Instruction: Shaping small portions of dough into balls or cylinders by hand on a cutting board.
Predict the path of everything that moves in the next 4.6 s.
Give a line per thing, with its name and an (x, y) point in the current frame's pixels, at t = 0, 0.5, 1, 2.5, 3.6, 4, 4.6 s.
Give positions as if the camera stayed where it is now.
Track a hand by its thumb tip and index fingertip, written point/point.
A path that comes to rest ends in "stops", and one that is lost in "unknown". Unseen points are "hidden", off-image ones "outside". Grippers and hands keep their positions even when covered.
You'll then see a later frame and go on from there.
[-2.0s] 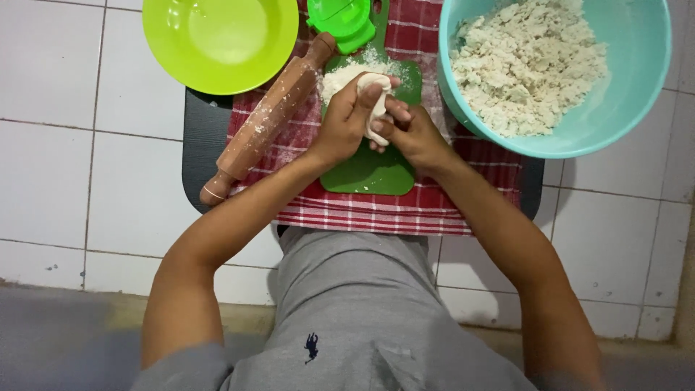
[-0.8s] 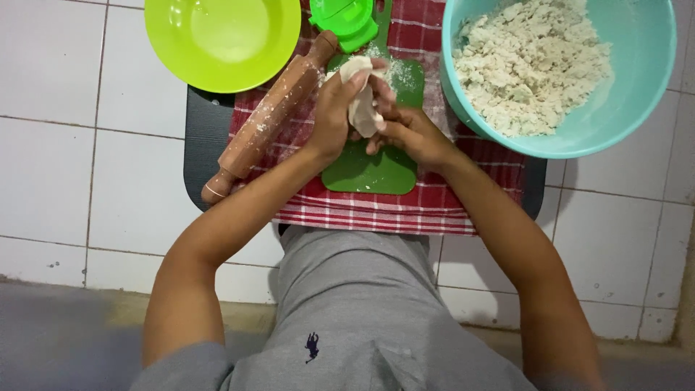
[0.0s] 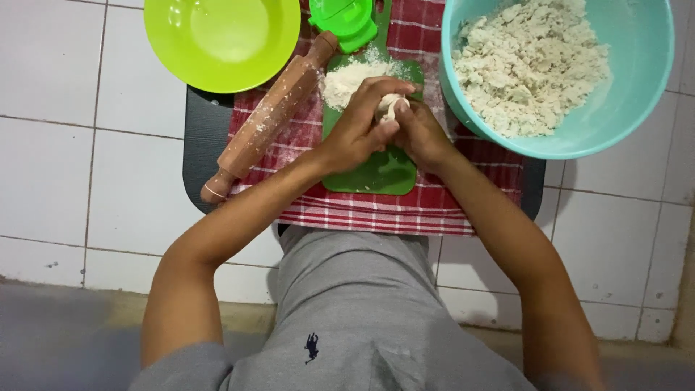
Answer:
small piece of white dough: (391, 106) (383, 104) (386, 100) (376, 104) (383, 101) (380, 100) (373, 99)
left hand: (399, 126)/(413, 89) (376, 88)/(399, 79) (390, 105)/(402, 73) (362, 84)/(405, 63) (385, 84)/(399, 100) (394, 103)/(400, 90) (382, 94)/(385, 98)
right hand: (400, 95)/(376, 108) (387, 123)/(371, 115) (384, 110)/(373, 119) (387, 108)/(372, 111) (385, 108)/(376, 113) (388, 109)/(375, 97) (381, 118)/(368, 116)

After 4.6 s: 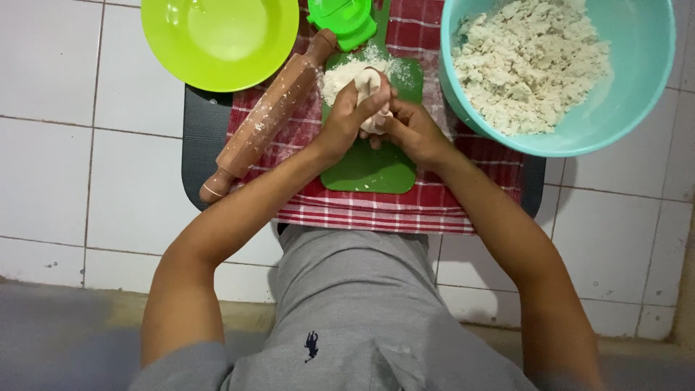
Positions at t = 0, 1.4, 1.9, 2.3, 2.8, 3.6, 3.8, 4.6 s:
small piece of white dough: (372, 98) (388, 109) (374, 107) (375, 110) (382, 103) (385, 116) (380, 94) (383, 106)
left hand: (382, 92)/(385, 96) (397, 104)/(412, 82) (380, 80)/(403, 86) (384, 84)/(406, 80) (392, 98)/(408, 87) (393, 100)/(417, 99) (398, 101)/(395, 49) (385, 88)/(406, 77)
right hand: (380, 117)/(368, 115) (386, 104)/(376, 118) (385, 118)/(372, 117) (392, 116)/(369, 110) (376, 124)/(375, 115) (382, 112)/(379, 101) (405, 118)/(375, 80) (390, 103)/(386, 93)

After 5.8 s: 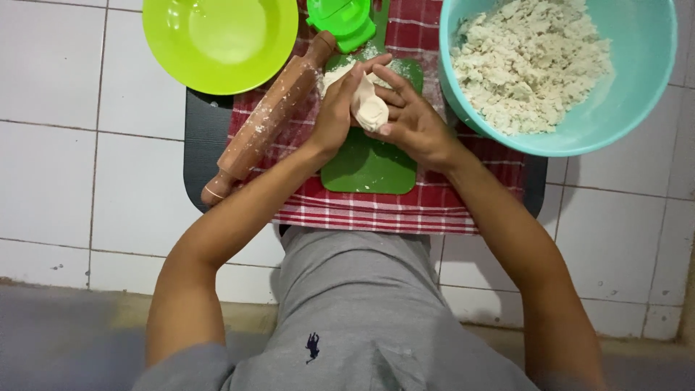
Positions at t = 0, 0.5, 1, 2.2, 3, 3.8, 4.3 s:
small piece of white dough: (369, 106) (381, 105) (383, 103) (387, 100) (393, 94) (387, 92) (373, 95)
left hand: (357, 71)/(388, 56) (402, 123)/(408, 75) (385, 103)/(393, 99) (399, 110)/(408, 62) (340, 91)/(378, 31) (361, 126)/(385, 53) (420, 166)/(433, 100)
right hand: (379, 134)/(376, 67) (393, 106)/(385, 80) (420, 90)/(380, 78) (408, 117)/(380, 98) (395, 92)/(384, 85) (423, 79)/(387, 77) (408, 105)/(392, 80)

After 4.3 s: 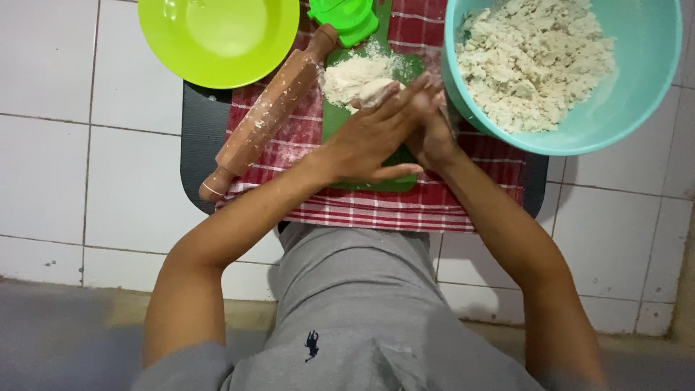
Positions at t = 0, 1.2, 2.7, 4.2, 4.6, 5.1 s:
small piece of white dough: (376, 92) (401, 101) (372, 95) (369, 87) (387, 96) (365, 96)
left hand: (421, 165)/(436, 99) (412, 123)/(409, 68) (371, 76)/(382, 95) (366, 81)/(398, 81) (391, 105)/(407, 54) (374, 80)/(394, 69)
right hand: (411, 103)/(395, 78) (402, 104)/(394, 91) (372, 135)/(390, 66) (387, 112)/(404, 57) (382, 115)/(380, 97) (376, 141)/(368, 112)

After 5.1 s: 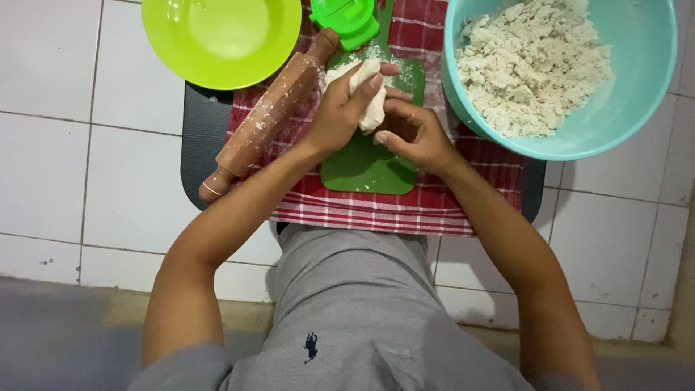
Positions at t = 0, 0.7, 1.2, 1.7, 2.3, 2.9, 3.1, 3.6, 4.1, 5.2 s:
small piece of white dough: (369, 96) (393, 116) (402, 101) (390, 117) (379, 123) (377, 121) (367, 121) (369, 120) (374, 113) (395, 137)
left hand: (379, 80)/(398, 69) (409, 133)/(427, 88) (406, 110)/(412, 76) (396, 115)/(398, 86) (373, 105)/(391, 98) (377, 112)/(390, 96) (365, 105)/(386, 93) (375, 111)/(384, 95) (376, 113)/(375, 84) (396, 140)/(415, 117)
right hand: (380, 141)/(371, 112) (399, 116)/(397, 131) (404, 88)/(396, 98) (401, 114)/(388, 108) (411, 117)/(387, 113) (398, 122)/(388, 111) (384, 125)/(379, 111) (389, 125)/(382, 108) (387, 124)/(392, 96) (403, 134)/(393, 131)

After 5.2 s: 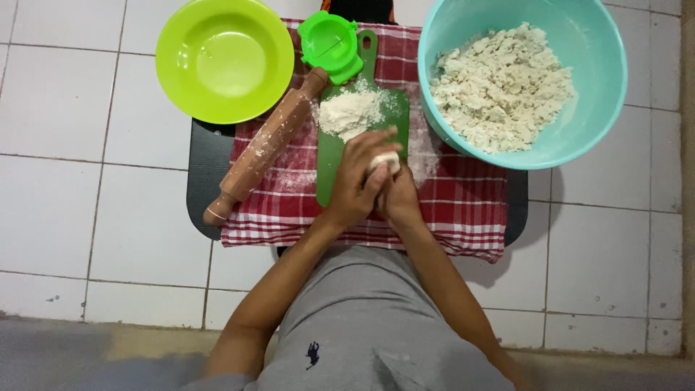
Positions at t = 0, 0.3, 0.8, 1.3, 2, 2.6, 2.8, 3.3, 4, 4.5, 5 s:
small piece of white dough: (384, 164) (375, 160) (377, 158) (364, 149) (380, 164) (374, 157) (367, 160) (357, 158) (357, 152) stops
left hand: (384, 167)/(401, 145) (373, 152)/(385, 138) (395, 166)/(389, 139) (354, 142)/(383, 138) (394, 166)/(395, 148) (394, 165)/(394, 147) (394, 165)/(388, 152) (359, 148)/(372, 151) (361, 142)/(371, 129) (376, 154)/(386, 138) (376, 150)/(382, 129)
right hand: (392, 160)/(382, 159) (404, 160)/(374, 157) (387, 158)/(376, 161) (376, 168)/(368, 148) (388, 156)/(378, 160) (364, 165)/(374, 155) (359, 170)/(374, 162) (382, 170)/(362, 154) (366, 170)/(371, 155) (374, 165)/(363, 156) (365, 168)/(361, 162)

